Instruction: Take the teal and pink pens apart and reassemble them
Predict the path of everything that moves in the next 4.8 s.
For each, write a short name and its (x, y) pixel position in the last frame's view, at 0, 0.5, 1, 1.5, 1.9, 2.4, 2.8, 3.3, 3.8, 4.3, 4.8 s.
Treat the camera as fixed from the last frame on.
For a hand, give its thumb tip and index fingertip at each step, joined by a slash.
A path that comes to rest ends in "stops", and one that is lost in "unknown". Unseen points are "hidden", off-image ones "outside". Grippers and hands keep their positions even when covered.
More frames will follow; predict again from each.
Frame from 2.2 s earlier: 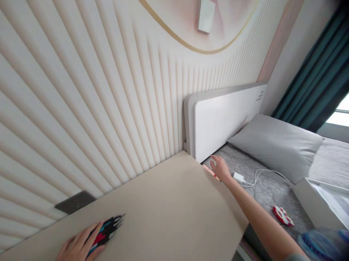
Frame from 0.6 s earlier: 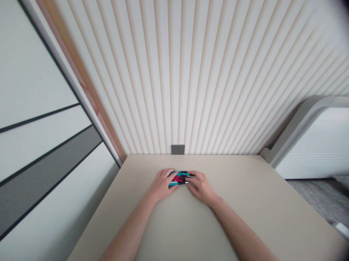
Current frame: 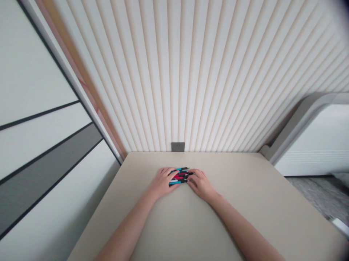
teal pen barrel: (174, 183) (176, 175) (181, 181) (186, 179) (184, 179) (184, 180) (184, 178) (183, 177) (183, 177) (182, 178) (179, 177)
black pen grip section: hidden hidden (190, 181) (197, 177) (195, 180) (195, 179) (193, 178) (193, 177) (192, 177) (192, 178) (189, 175)
left hand: (178, 185)/(180, 172) (180, 176)/(181, 165) (178, 183)/(181, 177) (179, 184)/(179, 179) (178, 182)/(179, 179) (178, 182)/(179, 179) (176, 180)/(178, 178) (176, 179)/(178, 176) (175, 179)/(178, 177) (175, 179)/(177, 177) (172, 178)/(173, 181)
right hand: (189, 182)/(187, 181) (190, 175)/(188, 175) (195, 181)/(193, 181) (203, 175)/(201, 182) (201, 176)/(200, 186) (200, 177)/(199, 184) (199, 178)/(197, 179) (198, 179)/(196, 177) (198, 178)/(195, 177) (197, 178)/(193, 177) (200, 177)/(197, 176)

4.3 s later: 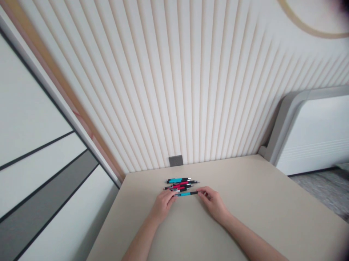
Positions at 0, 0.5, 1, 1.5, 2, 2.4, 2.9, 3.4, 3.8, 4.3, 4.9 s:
teal pen barrel: (184, 194) (181, 194) (180, 198) (180, 198) (183, 203) (185, 204) (184, 204) (186, 206) (185, 203) stops
black pen grip section: (194, 193) (191, 191) (190, 197) (190, 197) (195, 203) stops
left hand: (176, 197)/(179, 195) (173, 196)/(175, 199) (173, 200)/(174, 203) (173, 200)/(175, 203) (174, 205)/(178, 203) (176, 206)/(179, 205) (175, 206)/(178, 205) (177, 209)/(180, 206) (176, 204)/(179, 209) (174, 204)/(177, 203) (174, 205)/(177, 204)
right hand: (199, 193)/(196, 191) (202, 191)/(199, 190) (207, 195)/(205, 193) (207, 195)/(204, 193) (202, 199)/(197, 196) (198, 203)/(198, 207) (198, 206)/(197, 206) (199, 205)/(198, 208) (198, 205)/(196, 203) (198, 205)/(195, 198) (198, 203)/(195, 199)

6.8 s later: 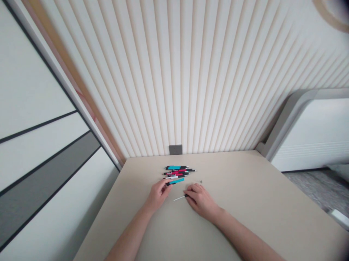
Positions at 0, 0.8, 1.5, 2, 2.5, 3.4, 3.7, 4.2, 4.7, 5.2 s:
teal pen barrel: (176, 182) (180, 190) (172, 184) (161, 193) (171, 184) (168, 194) stops
black pen grip section: (187, 195) (187, 195) (187, 195) (189, 191) (190, 191) (192, 189) (191, 190) (194, 190) (188, 200) (197, 194)
white ink refill: (179, 198) (179, 200) (179, 199) (182, 196) (188, 192) (185, 193) (183, 190) (187, 185) (181, 200) (180, 198)
left hand: (171, 186)/(173, 182) (178, 190)/(176, 190) (170, 187)/(169, 184) (162, 201)/(159, 202) (180, 194)/(180, 187) unknown
right hand: (188, 197)/(183, 193) (185, 196)/(182, 194) (189, 190)/(185, 189) (187, 188)/(187, 188) (187, 189)/(185, 180) (195, 190)/(194, 189) (194, 192)/(192, 190) (199, 194)/(193, 190) (195, 200)/(188, 197) (202, 195)/(197, 193)

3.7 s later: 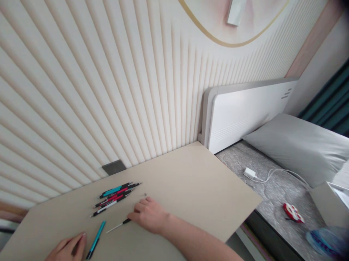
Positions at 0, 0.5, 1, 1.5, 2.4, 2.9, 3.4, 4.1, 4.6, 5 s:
black pen grip section: (127, 220) (132, 219) (119, 239) (137, 220) (125, 235) (138, 228) hidden hidden (140, 219) (147, 211)
white ink refill: (115, 228) (118, 219) (107, 246) (111, 241) (77, 240) (93, 242) (112, 231) (103, 252) (103, 252) (121, 227)
right hand: (133, 219)/(132, 218) (138, 220)/(132, 218) (129, 233)/(121, 234) (144, 218)/(139, 217) (123, 237)/(128, 234) (101, 248)/(105, 245) (116, 233)/(122, 239) (129, 226)/(131, 224) (146, 219)/(147, 217) (148, 218)/(153, 216)

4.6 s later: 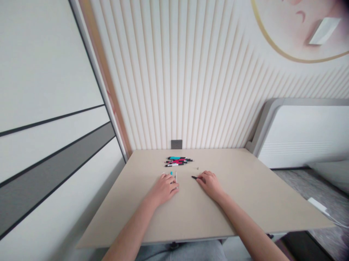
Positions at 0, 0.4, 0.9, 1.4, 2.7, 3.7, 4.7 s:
white ink refill: (176, 178) (184, 175) (185, 179) stops
white pen with black grip: (175, 165) (175, 165) (175, 165) (175, 165) (176, 163) (207, 164) (202, 163)
small metal pen tip: (197, 168) (197, 168) (204, 171) (211, 175) hidden (212, 175) (212, 175)
left hand: (179, 190)/(179, 189) (188, 189)/(186, 188) (165, 174)/(168, 174) (163, 174)/(166, 173) (169, 163)/(169, 164) (200, 163)/(200, 165) (195, 162)/(191, 165)
right hand: (199, 179)/(199, 180) (200, 179)/(203, 181) (199, 169)/(197, 168) (213, 177)/(211, 177) (218, 170)/(214, 167) (220, 164)/(218, 170) (217, 164)/(213, 165)

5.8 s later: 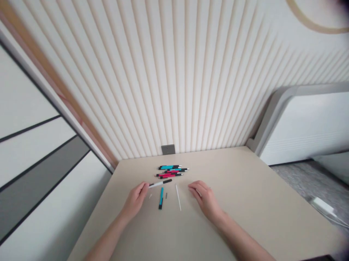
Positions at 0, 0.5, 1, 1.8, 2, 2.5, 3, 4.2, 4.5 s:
white pen with black grip: (159, 183) (151, 180) (155, 182) (156, 182) (155, 183) (154, 184) (159, 196) (166, 193) (167, 193)
small metal pen tip: (189, 187) hidden hidden (212, 186) (212, 186) (212, 185) (211, 191) stops
left hand: (149, 185)/(148, 195) (142, 185)/(143, 192) (145, 185)/(147, 189) (145, 185)/(146, 190) (145, 185)/(146, 191) (143, 189)/(144, 194) (146, 200)/(150, 200) (155, 193)/(158, 196) (156, 193)/(158, 195)
right hand: (192, 190)/(188, 190) (163, 196)/(160, 198) (208, 194)/(207, 193) (214, 191)/(211, 186) (214, 191)/(211, 186) (214, 190)/(211, 186) (186, 204)/(180, 196) (178, 193)/(175, 193) (178, 194)/(174, 193)

